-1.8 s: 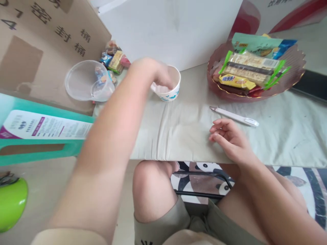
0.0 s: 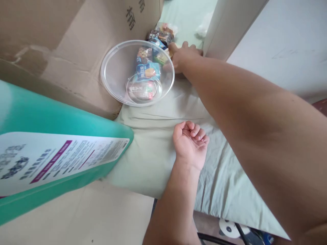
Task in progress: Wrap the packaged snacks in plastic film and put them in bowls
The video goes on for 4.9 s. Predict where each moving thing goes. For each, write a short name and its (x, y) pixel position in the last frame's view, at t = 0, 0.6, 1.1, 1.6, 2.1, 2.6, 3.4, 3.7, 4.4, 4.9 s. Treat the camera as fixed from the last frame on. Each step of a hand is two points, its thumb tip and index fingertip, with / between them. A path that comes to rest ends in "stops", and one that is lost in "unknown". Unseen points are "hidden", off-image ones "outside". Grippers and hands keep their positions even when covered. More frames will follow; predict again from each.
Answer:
green-edged cracker packet: (162, 57) (166, 55) (203, 97) (284, 190) (253, 148) (275, 155) (278, 169) (279, 184) (301, 182) (256, 164)
pink Nabati wafer packet: hidden hidden hidden (326, 195) (305, 185) (313, 166) stops
white utility knife: outside outside outside outside outside (311, 173) outside outside outside outside
left hand: (187, 123)/(190, 130) (188, 124)/(188, 132) (187, 122)/(188, 130) (289, 149)/(272, 151) (285, 158)/(256, 136) (315, 170)/(272, 148) (294, 170)/(265, 147) (295, 185)/(264, 155) (326, 200)/(298, 160) (263, 165)/(245, 144)
right hand: (163, 67)/(176, 58) (171, 64)/(174, 51) unknown

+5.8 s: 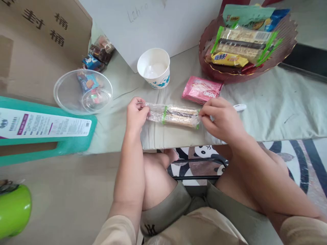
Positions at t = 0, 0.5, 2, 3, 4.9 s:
green-edged cracker packet: (180, 116) (183, 113) (175, 117) outside (283, 35)
clear plastic film sheet: (156, 113) (162, 113) (162, 123) (180, 118) (185, 123)
left hand: (148, 110)/(144, 103) (160, 107)/(162, 107) (153, 114)/(150, 114) (151, 104)/(147, 103) (152, 108)/(149, 108)
right hand: (203, 113)/(198, 119) (204, 108)/(201, 97) (182, 122)/(170, 106) outside unknown

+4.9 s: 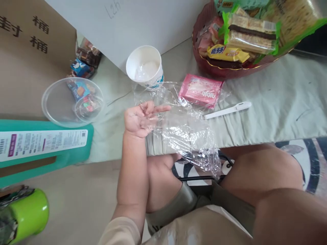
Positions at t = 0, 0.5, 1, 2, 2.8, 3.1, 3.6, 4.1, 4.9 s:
clear plastic film sheet: (184, 129) (187, 130) (179, 125) (213, 135) (199, 142) (193, 139) (192, 133) (188, 129) (188, 134)
left hand: (146, 116)/(143, 115) (145, 115)/(144, 113) (143, 116)/(141, 115) (161, 150)/(159, 151) (157, 148)/(153, 148) (155, 142)/(152, 142) (147, 125)/(145, 130) (147, 118)/(146, 121) (182, 151)/(188, 140)

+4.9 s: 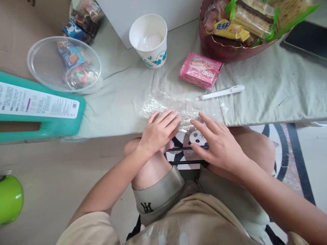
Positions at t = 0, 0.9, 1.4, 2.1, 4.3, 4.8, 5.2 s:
clear plastic film sheet: (184, 111) (188, 106) (185, 100) (189, 105) (196, 105) (199, 90) (200, 97)
left hand: (176, 129)/(183, 119) (180, 78)/(186, 85) (179, 75)/(177, 83) (180, 71)/(173, 83) (190, 94)/(185, 85) (182, 73)/(188, 78) (190, 85)/(185, 84)
right hand: (191, 141)/(189, 122) (212, 84)/(221, 93) (208, 86)/(220, 91) (201, 99)/(205, 82) unknown

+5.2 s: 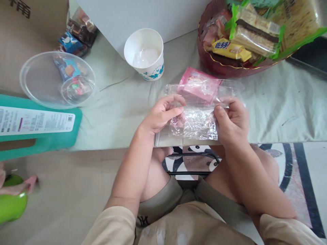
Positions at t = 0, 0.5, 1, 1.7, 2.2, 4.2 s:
clear plastic film sheet: (198, 119) (200, 116) (171, 100) (135, 41) hidden hidden
film-wrapped blue cookie packet: (68, 69) (68, 69) (68, 69) (68, 69) (68, 69) (193, 102)
left hand: (187, 109)/(182, 104) (182, 115)/(177, 112) (162, 119)/(167, 93) (121, 76)/(129, 84) (118, 74)/(124, 86) (136, 87)/(159, 93)
right hand: (214, 105)/(213, 106) (217, 113)/(222, 109) (167, 113)/(176, 115) (152, 51)/(148, 48) (150, 70)/(146, 69) (171, 125)/(173, 122)

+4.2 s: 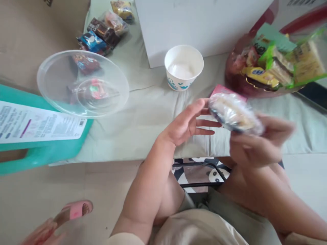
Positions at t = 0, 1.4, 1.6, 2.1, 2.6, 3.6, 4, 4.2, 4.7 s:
white utility knife: hidden (251, 133) (248, 132) (249, 133) (246, 130) (282, 129) stops
film-wrapped blue cookie packet: (235, 114) (214, 123) (213, 122) (206, 115) (202, 117) (205, 126) (209, 126) (207, 127) (204, 125)
left hand: (211, 96)/(214, 103) (226, 138)/(221, 105) (226, 139)/(222, 108) (218, 125)/(207, 99) (211, 123)/(197, 99) (210, 127)/(209, 127) (205, 109)/(199, 116) (196, 108)/(189, 109) (207, 106)/(196, 106)
right hand: (225, 134)/(219, 132) (237, 136)/(236, 149) (234, 136)/(237, 148) (238, 137)/(233, 145) (239, 132)/(234, 129) (233, 134)/(228, 130) (231, 139)/(228, 130) (223, 143)/(223, 128) (224, 133)/(213, 125)

